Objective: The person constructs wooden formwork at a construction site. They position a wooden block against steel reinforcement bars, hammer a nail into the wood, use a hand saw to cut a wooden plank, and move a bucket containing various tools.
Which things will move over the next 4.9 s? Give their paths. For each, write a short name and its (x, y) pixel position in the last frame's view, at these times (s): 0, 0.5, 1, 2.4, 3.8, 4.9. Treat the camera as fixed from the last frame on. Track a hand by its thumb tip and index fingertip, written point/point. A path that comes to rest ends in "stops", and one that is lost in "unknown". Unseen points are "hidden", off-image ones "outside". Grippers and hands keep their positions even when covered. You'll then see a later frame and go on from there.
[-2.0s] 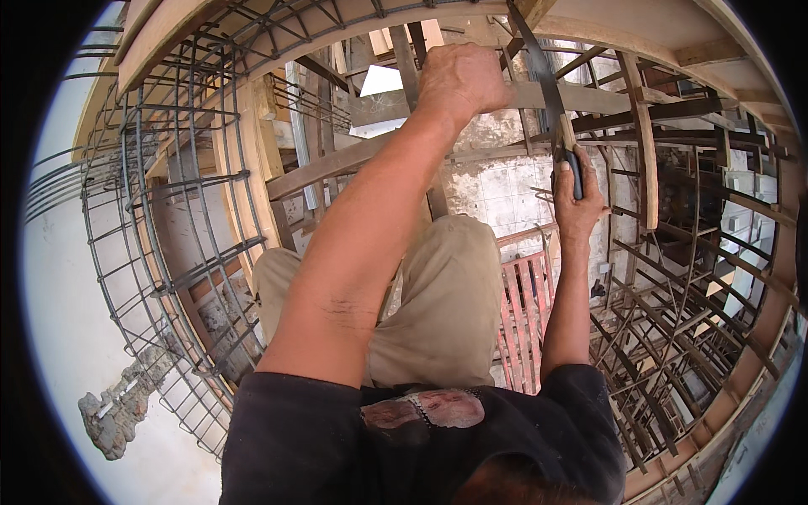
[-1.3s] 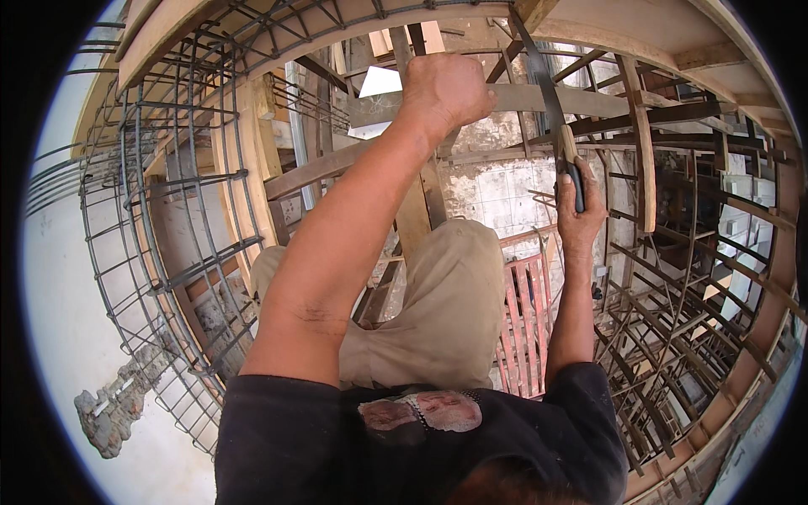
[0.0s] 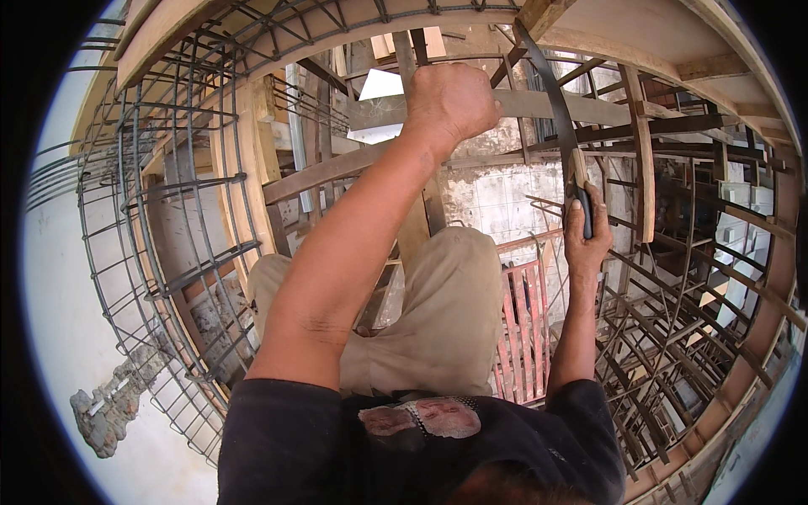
hand saw with black handle: (567, 136) (544, 152) (548, 134) (548, 120) (548, 126) (546, 135)
right hand: (577, 195)/(586, 177) (563, 221)/(571, 201) (559, 202)/(568, 186) (551, 184)/(560, 167) (551, 190)/(559, 171) (550, 199)/(558, 181)

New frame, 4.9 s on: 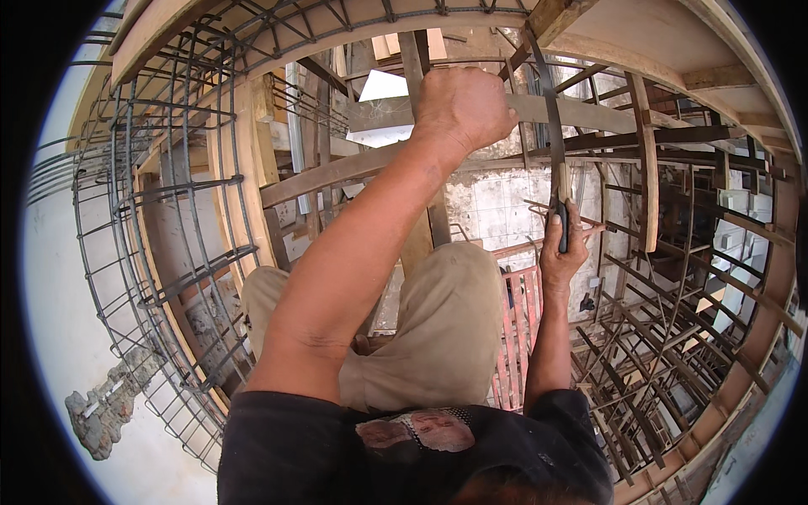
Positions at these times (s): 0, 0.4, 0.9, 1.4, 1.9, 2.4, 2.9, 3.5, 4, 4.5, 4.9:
hand saw with black handle: (557, 145) (561, 121) (567, 124) (573, 128) (576, 120) (573, 106) (566, 92) (558, 98) (554, 87) (565, 98) (558, 92)
left hand: (507, 114)/(479, 104) (509, 114)/(481, 107) (510, 107)/(484, 102) (511, 117)/(489, 109) (507, 114)/(481, 104) (513, 123)/(489, 104) (614, 153)/(569, 112) (587, 167)/(558, 119) (579, 144)/(552, 92) (592, 169)/(562, 118) (586, 156)/(561, 117)
right hand: (559, 210)/(567, 192) (562, 187)/(574, 167) (579, 178)/(589, 156) (588, 188)/(599, 166) (590, 172)/(609, 155) (585, 182)/(602, 165) (586, 190)/(606, 166) (562, 197)/(584, 173) (557, 182)/(575, 165) (570, 199)/(589, 180) (560, 188)/(578, 172)

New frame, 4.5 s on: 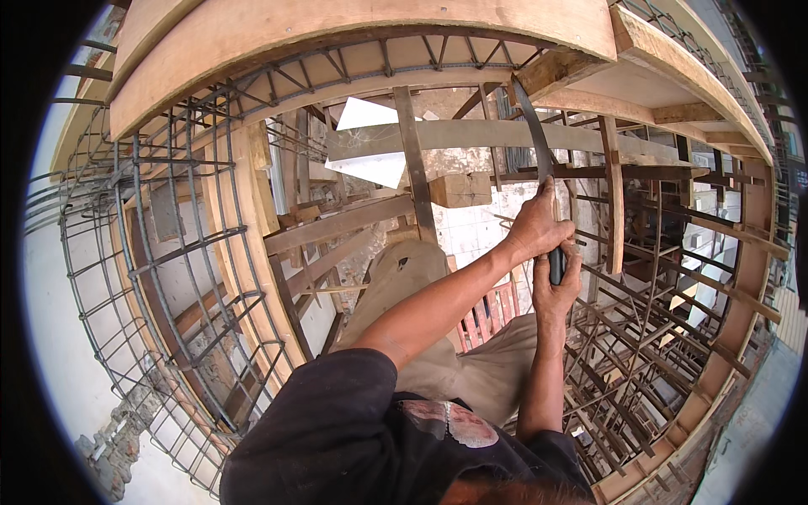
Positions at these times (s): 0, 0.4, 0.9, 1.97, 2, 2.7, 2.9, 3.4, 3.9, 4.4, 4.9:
hand saw with black handle: (544, 162) (538, 155) (537, 168) (537, 167) (539, 173) (520, 167) (531, 170) (533, 185) (532, 173) (623, 317) (743, 116)
left hand: (564, 224)/(539, 175) (559, 213)/(537, 172) (549, 226)/(529, 177) (555, 228)/(536, 178) (555, 235)/(536, 184) (541, 222)/(519, 180) (556, 231)/(550, 198) (505, 189)/(479, 178) (508, 196)/(481, 181) (478, 190)/(462, 177) (474, 202)/(458, 195)
right hand: (545, 252)/(561, 236) (537, 243)/(553, 228) (529, 253)/(545, 237) (535, 256)/(550, 239) (535, 263)/(550, 246) (523, 250)/(537, 232) (539, 244)/(553, 228) (535, 253)/(544, 238) (537, 239)/(547, 224) (626, 355)/(655, 329) (676, 50)/(692, 51)

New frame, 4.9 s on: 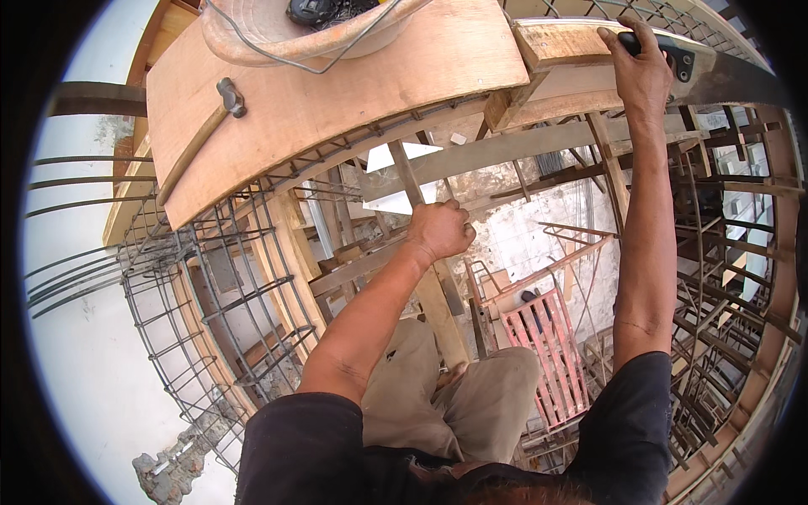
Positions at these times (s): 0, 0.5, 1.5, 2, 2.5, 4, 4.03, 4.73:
hand saw with black handle: (701, 71) (659, 35) (661, 48) (675, 67) (660, 74) (667, 56) (668, 55) (660, 61)
orange bucket of tools: (316, 19) (316, 19) (347, 22) outside outside outside stops
rectangular plywood board: (328, 82) (328, 82) (328, 82) (328, 82) (328, 82) (276, 68) (274, 66) (289, 31)
wooden-handled hammer: (199, 136) (199, 136) (199, 136) (199, 136) (199, 136) (187, 151) (185, 148) (178, 127)
left hand: (466, 231)/(455, 227) (468, 243)/(456, 233) (319, 69)/(322, 110) outside outside (285, 159)/(318, 154) (283, 156)/(316, 151) (256, 150)/(306, 157)
right hand: (606, 31)/(627, 22) (580, 32)/(601, 27) (577, 62)/(592, 50) (580, 83)/(595, 75) (561, 61)/(589, 62) (592, 60)/(617, 56) stops

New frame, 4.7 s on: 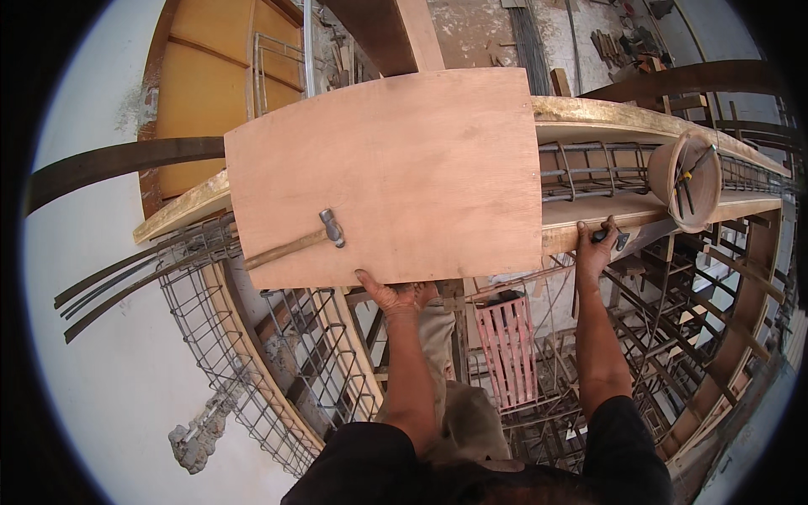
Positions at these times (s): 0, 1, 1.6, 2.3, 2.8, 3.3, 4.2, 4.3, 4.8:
hand saw with black handle: (635, 239) (644, 234) (653, 229) (655, 226) (667, 218) (662, 234) (646, 238) stops
rectangular plywood board: (389, 179) (398, 238) (345, 306) (295, 358) (287, 299) (299, 298) (236, 300) stops
wooden-handled hammer: (297, 244) (319, 305) (291, 393) (289, 449) (287, 393) (300, 390) stops
left hand: (361, 267)/(380, 250) (417, 346)/(409, 311) (366, 407)/(355, 379) (324, 423)/(314, 411) (302, 355)/(299, 342) (315, 343)/(316, 331) (319, 334)/(333, 319) (332, 318)/(345, 307) (443, 219)/(435, 205)
right hand: (583, 224)/(610, 219) (592, 217)/(609, 214) (603, 197)/(622, 199) (607, 196)/(626, 195) (619, 197)/(640, 194) (607, 197)/(632, 197) (593, 221)/(616, 219) (588, 223)/(613, 220) (579, 225)/(608, 219)

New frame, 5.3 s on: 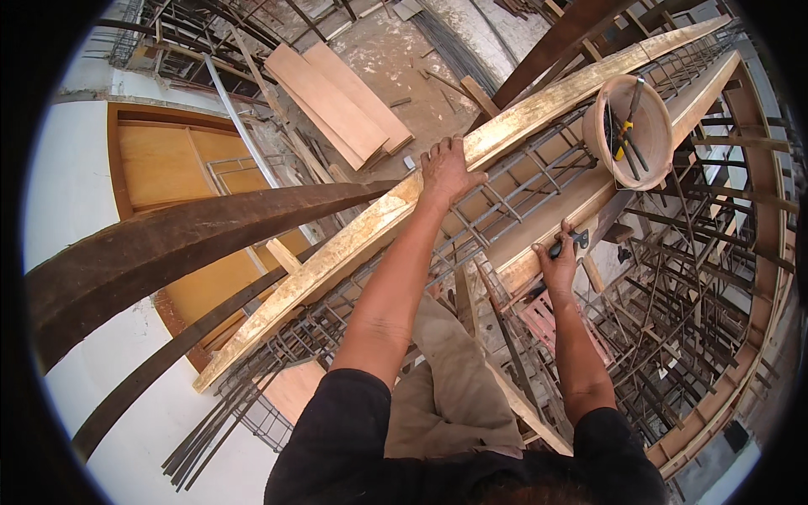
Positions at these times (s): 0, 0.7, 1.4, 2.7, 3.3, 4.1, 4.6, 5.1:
hand saw with black handle: (603, 222) (591, 236) (576, 218) (484, 287) (480, 280) (490, 277) (496, 285) (493, 290)
left hand: (480, 176)/(456, 140) (468, 185)/(457, 141) (442, 166)/(434, 118) (548, 237)/(545, 223) (548, 229)/(547, 218) (559, 228)/(556, 209) (522, 300)/(517, 285) (496, 287)/(491, 271)
right hand: (535, 247)/(556, 236) (524, 264)/(542, 255) (519, 251)/(532, 238) (479, 292)/(471, 289) (477, 281)/(470, 274) (495, 277)/(480, 273) (506, 274)/(489, 269) (506, 279)/(490, 271)

